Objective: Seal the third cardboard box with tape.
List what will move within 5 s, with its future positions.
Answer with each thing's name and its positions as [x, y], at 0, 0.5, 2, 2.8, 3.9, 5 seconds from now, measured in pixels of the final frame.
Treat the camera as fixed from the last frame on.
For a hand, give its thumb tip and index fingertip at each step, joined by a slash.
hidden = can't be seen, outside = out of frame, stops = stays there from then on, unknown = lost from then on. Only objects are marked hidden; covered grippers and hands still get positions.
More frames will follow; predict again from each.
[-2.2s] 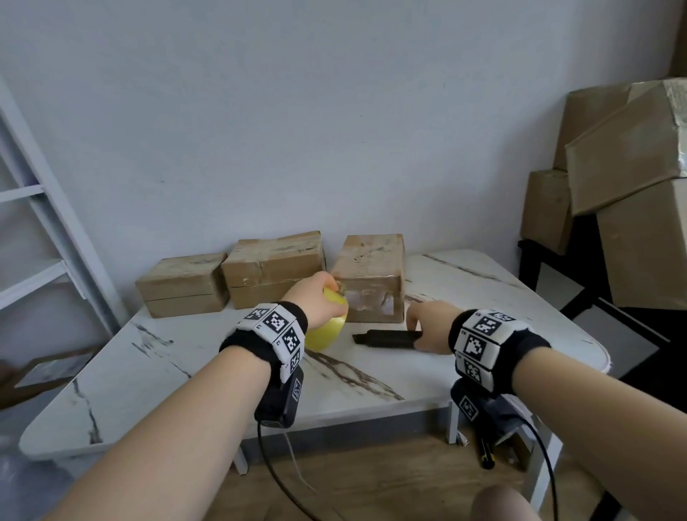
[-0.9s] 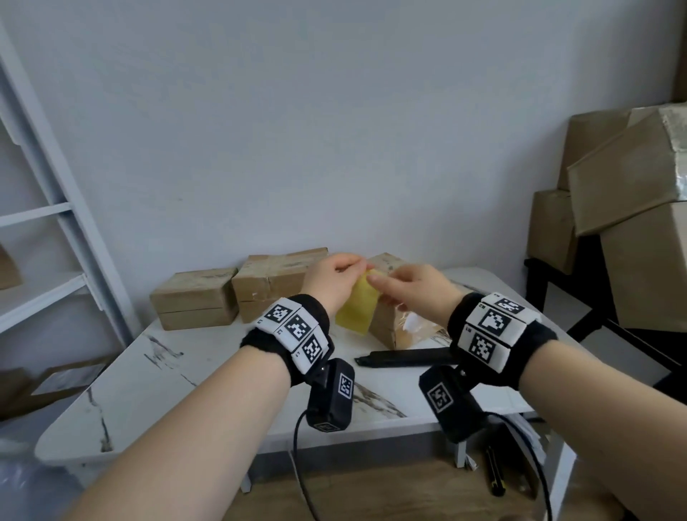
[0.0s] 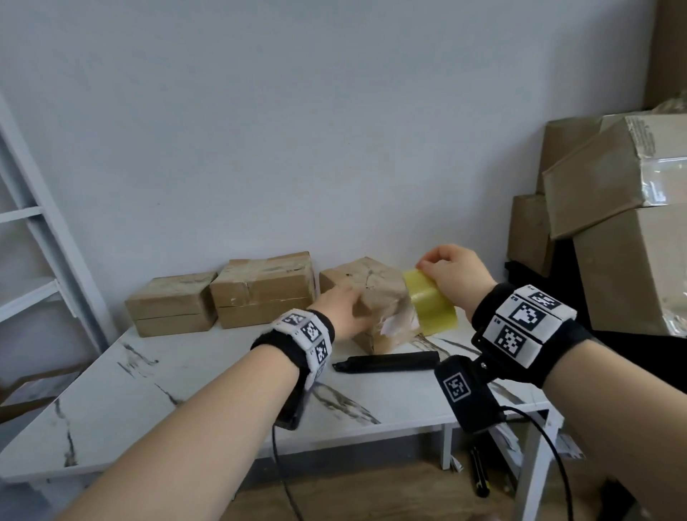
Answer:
yellow tape roll: [429, 302] [466, 315] [452, 321] [464, 309] [466, 322] [459, 328]
brown cardboard box: [372, 303] [392, 303] [382, 304] stops
left hand: [372, 312]/[362, 302] [412, 289]/[408, 290] [368, 260]/[373, 260] [322, 253]/[326, 254] [331, 278]/[325, 287] [432, 298]/[414, 274]
right hand: [420, 261]/[416, 264] [447, 275]/[441, 281] [437, 263]/[460, 298] [445, 259]/[465, 282] [432, 288]/[472, 294] [434, 289]/[464, 300]

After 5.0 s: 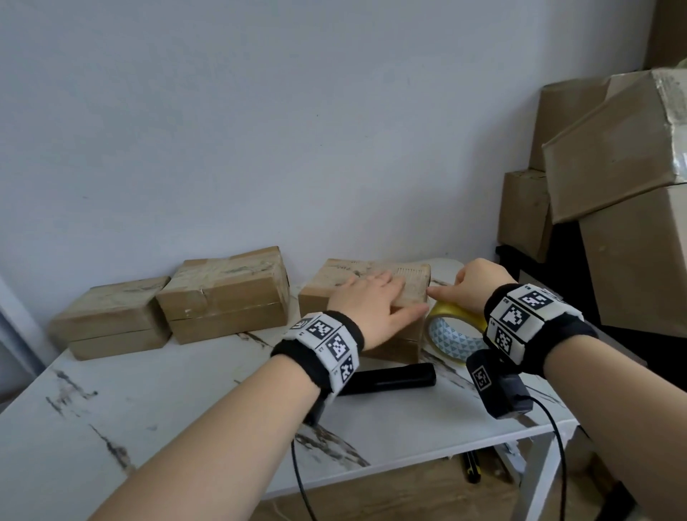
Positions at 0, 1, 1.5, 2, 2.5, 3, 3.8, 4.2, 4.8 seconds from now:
yellow tape roll: [455, 334] [393, 222] [355, 223] [386, 286] [378, 308] [375, 307] [377, 303] [315, 302] [191, 312]
brown cardboard box: [367, 308] [353, 297] [324, 294] [326, 299] [326, 300] [327, 301] [295, 295] [230, 305] [153, 370]
left hand: [425, 303]/[401, 272] [335, 228]/[342, 222] [276, 236]/[302, 226] [267, 249]/[284, 250] [328, 240]/[323, 239] [350, 255]/[330, 231] [286, 242]/[269, 228] [182, 240]/[183, 233] [57, 331]/[75, 348]
right hand: [425, 288]/[460, 301] [374, 190]/[387, 171] [351, 190]/[342, 158] [385, 253]/[361, 240] [379, 272]/[354, 265] [384, 304]/[370, 243] [397, 277]/[338, 257] [323, 265]/[272, 251] [211, 304]/[185, 254]

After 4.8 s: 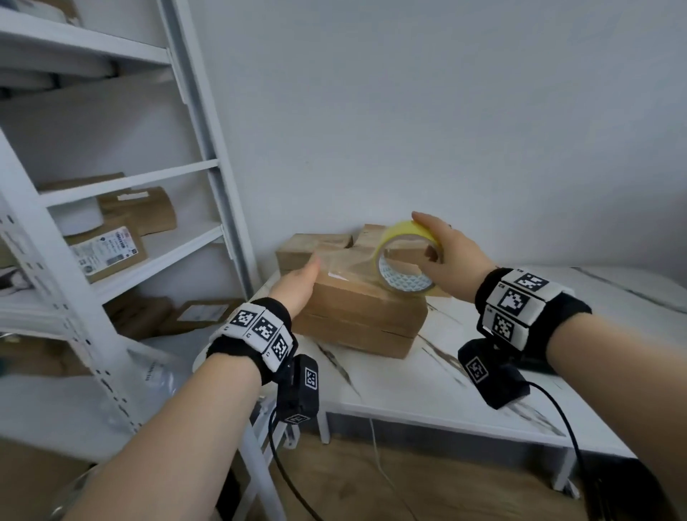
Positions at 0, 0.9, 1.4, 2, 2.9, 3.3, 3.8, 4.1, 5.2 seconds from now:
yellow tape roll: [408, 260] [466, 282] [453, 319] [448, 325] [420, 214] [448, 230] [459, 296] [427, 320] [443, 260]
brown cardboard box: [360, 301] [360, 312] [360, 311] [359, 308] [377, 287] [360, 284] [345, 292] [345, 293] [387, 294]
left hand: [318, 253]/[312, 270] [342, 271]/[332, 261] [346, 278]/[331, 261] [436, 342]/[415, 267] [391, 235]/[377, 204] [359, 235]/[358, 212] [325, 241]/[331, 225] [323, 238]/[328, 225] [357, 241]/[345, 246]
right hand: [428, 257]/[412, 212] [475, 250]/[434, 241] [472, 289]/[422, 271] [466, 299]/[420, 276] [446, 214]/[431, 162] [475, 194]/[429, 182] [469, 259]/[420, 258] [439, 286]/[392, 276] [464, 241]/[446, 205]

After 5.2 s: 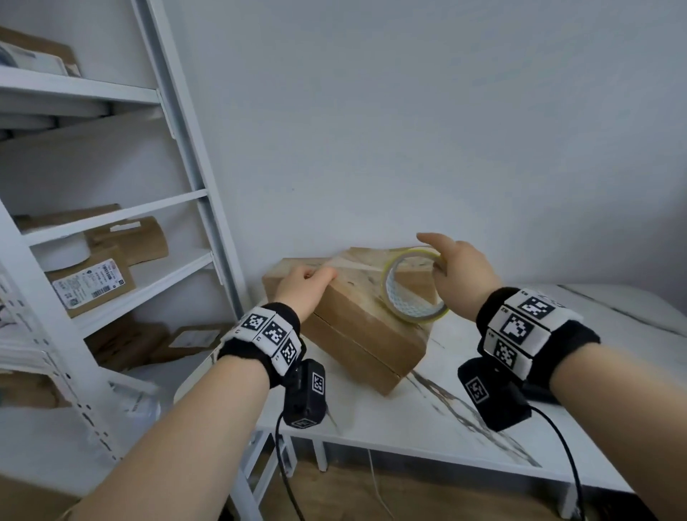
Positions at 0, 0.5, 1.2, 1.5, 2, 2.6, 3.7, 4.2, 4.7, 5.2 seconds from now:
yellow tape roll: [415, 286] [360, 295] [427, 309] [449, 347] [445, 361] [448, 362] [364, 242] [420, 314] [397, 336] [373, 341]
brown cardboard box: [364, 320] [343, 348] [346, 346] [349, 345] [359, 345] [348, 343] [336, 316] [334, 324] [334, 324] [337, 317]
left hand: [332, 268]/[323, 273] [350, 330]/[325, 277] [355, 331]/[327, 288] [358, 331]/[330, 292] [354, 311]/[348, 292] [431, 357]/[416, 301] [323, 258]/[333, 244] [294, 267]/[313, 265] [315, 256]/[319, 257] [349, 288]/[338, 252]
right hand: [434, 266]/[416, 231] [363, 280]/[355, 242] [422, 278]/[395, 263] [459, 310]/[408, 305] [461, 328]/[407, 317] [448, 332]/[409, 314] [399, 232]/[368, 191] [425, 277]/[375, 266] [409, 309]/[358, 278] [372, 344]/[368, 279]

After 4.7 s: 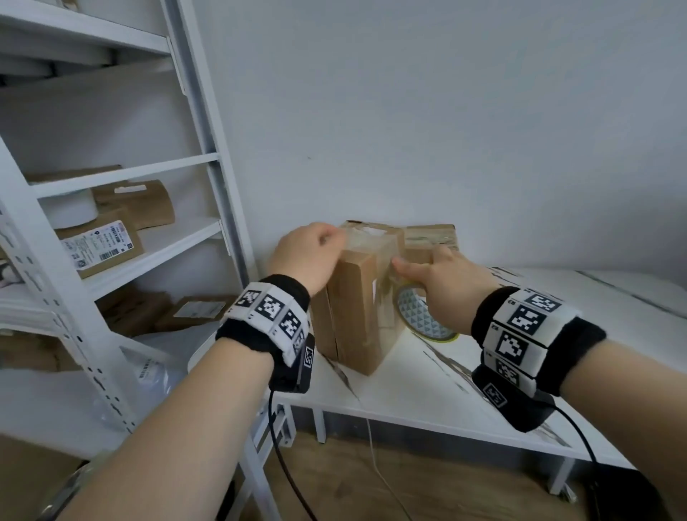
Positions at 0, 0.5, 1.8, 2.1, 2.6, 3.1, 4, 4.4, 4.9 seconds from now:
yellow tape roll: [426, 313] [403, 317] [524, 347] [524, 347] [524, 347] [524, 347] [523, 341] [501, 341] [504, 337]
brown cardboard box: [359, 299] [358, 292] [437, 295] [495, 297] [497, 294] [500, 294] [491, 292] stops
black utility knife: hidden hidden [565, 283] [619, 245] [616, 227] [609, 226] [612, 225] [590, 272] [565, 274]
left hand: [345, 226]/[345, 228] [376, 262]/[363, 225] [438, 272]/[444, 231] [498, 268]/[498, 228] [511, 254]/[509, 229] [517, 257]/[509, 234] [524, 284]/[487, 290] [512, 278]/[498, 296] [490, 275]/[485, 288]
right hand: [439, 286]/[386, 252] [401, 320]/[397, 253] [549, 283]/[542, 290] [535, 231]/[557, 240] [528, 260]/[547, 230] [524, 256]/[547, 229] [558, 232]/[556, 216] [576, 264]/[550, 269] [590, 258]/[573, 273]

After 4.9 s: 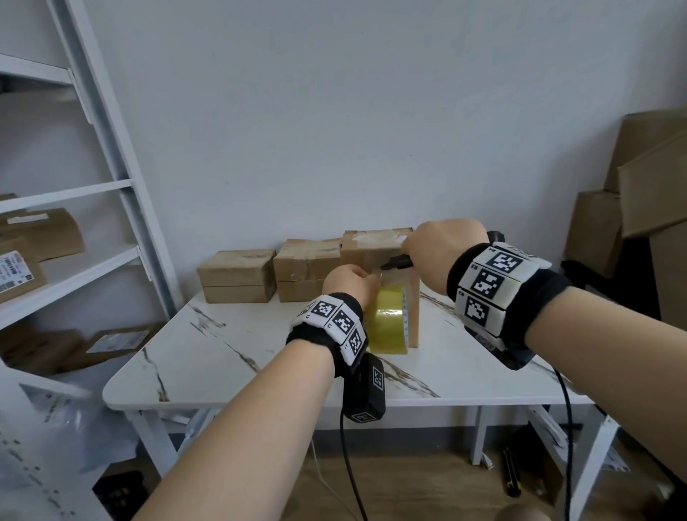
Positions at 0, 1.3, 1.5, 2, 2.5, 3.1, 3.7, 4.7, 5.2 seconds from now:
yellow tape roll: [388, 319] [366, 328] [348, 334] [312, 365] [311, 346] [313, 343] [313, 343] hidden hidden
brown cardboard box: [381, 285] [381, 285] [381, 285] [381, 285] [378, 287] [386, 289] [385, 291] [417, 270] [409, 293]
black utility knife: [404, 261] [415, 268] [447, 300] [428, 354] [436, 353] stops
left hand: [375, 271]/[375, 283] [360, 281]/[359, 297] [352, 289]/[349, 301] [333, 347]/[322, 338] [319, 342]/[321, 324] [384, 253]/[375, 228] [380, 276]/[350, 215] [417, 314]/[418, 210] [414, 280]/[373, 234]
right hand: [430, 251]/[423, 262] [436, 260]/[432, 268] [461, 303]/[455, 306] [435, 363]/[433, 353] [384, 263]/[389, 228] [394, 276]/[391, 237] [402, 278]/[393, 242] [441, 212]/[434, 244] [441, 265]/[473, 268]

